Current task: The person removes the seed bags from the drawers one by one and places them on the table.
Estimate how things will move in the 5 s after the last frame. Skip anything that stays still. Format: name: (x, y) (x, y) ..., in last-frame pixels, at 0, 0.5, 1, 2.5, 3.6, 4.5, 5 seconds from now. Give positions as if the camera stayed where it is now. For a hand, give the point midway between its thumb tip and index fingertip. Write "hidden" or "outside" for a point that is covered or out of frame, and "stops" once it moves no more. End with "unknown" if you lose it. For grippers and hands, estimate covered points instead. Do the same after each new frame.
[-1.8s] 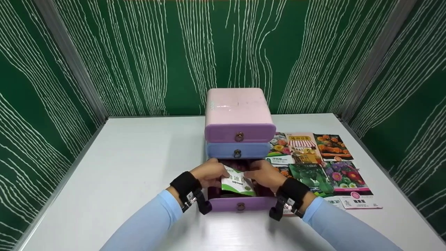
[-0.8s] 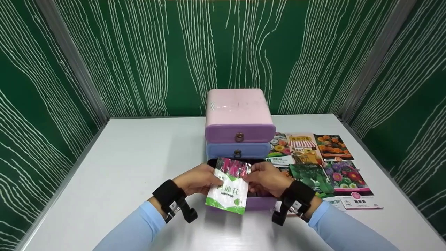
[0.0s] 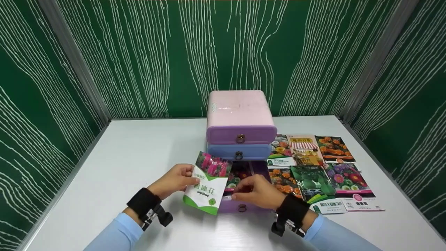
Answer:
white and green seed packet: (208, 183) (186, 174) (183, 158) (193, 149) stops
left hand: (209, 178) (189, 171) (187, 157) (190, 145) (191, 148) (215, 159) (233, 166)
right hand: (242, 196) (244, 202) (247, 203) (245, 203) (246, 201) (260, 165) (262, 175)

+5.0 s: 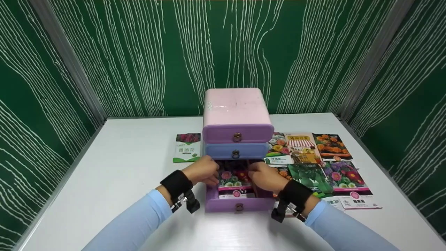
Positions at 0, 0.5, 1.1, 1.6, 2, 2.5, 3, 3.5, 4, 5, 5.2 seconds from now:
pink and white flower seed packet: (235, 181) (236, 181) (235, 181) (237, 178) (237, 180) (235, 185) (216, 191) (193, 194) (174, 180) (161, 141) (161, 141)
left hand: (230, 165) (233, 172) (229, 170) (229, 167) (238, 170) (235, 178) (220, 181) (198, 180) (179, 172) (162, 144) (160, 140)
right hand: (259, 174) (256, 179) (256, 175) (259, 170) (257, 174) (258, 175) (252, 178) (241, 194) (242, 201) stops

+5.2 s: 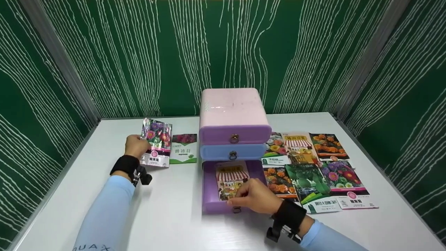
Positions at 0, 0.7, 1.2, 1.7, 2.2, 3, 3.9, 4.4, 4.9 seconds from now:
left hand: (156, 141) (158, 150) (158, 151) (161, 142) (180, 146) (223, 165) (234, 182) (234, 175) (230, 172)
right hand: (239, 203) (240, 204) (240, 204) (240, 203) (238, 202) (252, 173) (251, 183) (252, 175) (253, 179)

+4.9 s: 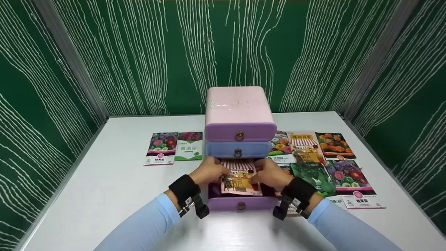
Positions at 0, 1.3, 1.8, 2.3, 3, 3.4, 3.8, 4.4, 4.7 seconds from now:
yellow seed packet with striped awning picture: (240, 177) (216, 191) (195, 189) (161, 170) (136, 146) (133, 144) (133, 147) (137, 148) (138, 150)
left hand: (235, 170) (218, 184) (197, 182) (163, 168) (136, 145) (130, 142) (132, 147) (136, 151) (137, 154)
right hand: (258, 177) (253, 177) (241, 194) (242, 202) stops

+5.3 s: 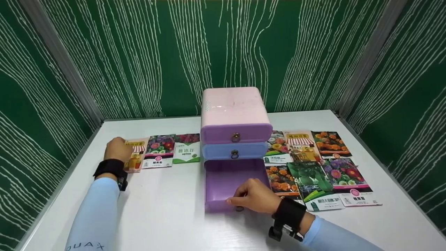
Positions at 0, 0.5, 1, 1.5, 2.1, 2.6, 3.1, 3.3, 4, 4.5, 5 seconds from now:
purple drawer with ring pull: (238, 185) (238, 185) (238, 185) (238, 185) (237, 185) (237, 182) (235, 179) (236, 177) (235, 170) (234, 166) (233, 166)
left hand: (136, 142) (152, 123) (185, 112) (208, 110) (217, 115) stops
right hand: (239, 204) (241, 195) (248, 199) (252, 214) (255, 210) (254, 202) (252, 195) (251, 189) (249, 175) (248, 169) (247, 169)

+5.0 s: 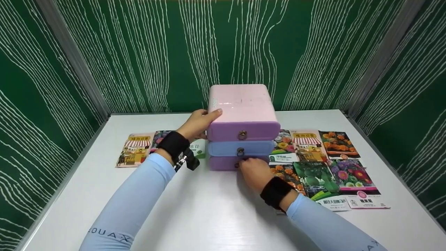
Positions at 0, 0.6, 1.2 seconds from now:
left hand: (224, 111) (212, 119) (197, 134)
right hand: (252, 167) (259, 153) (294, 140)

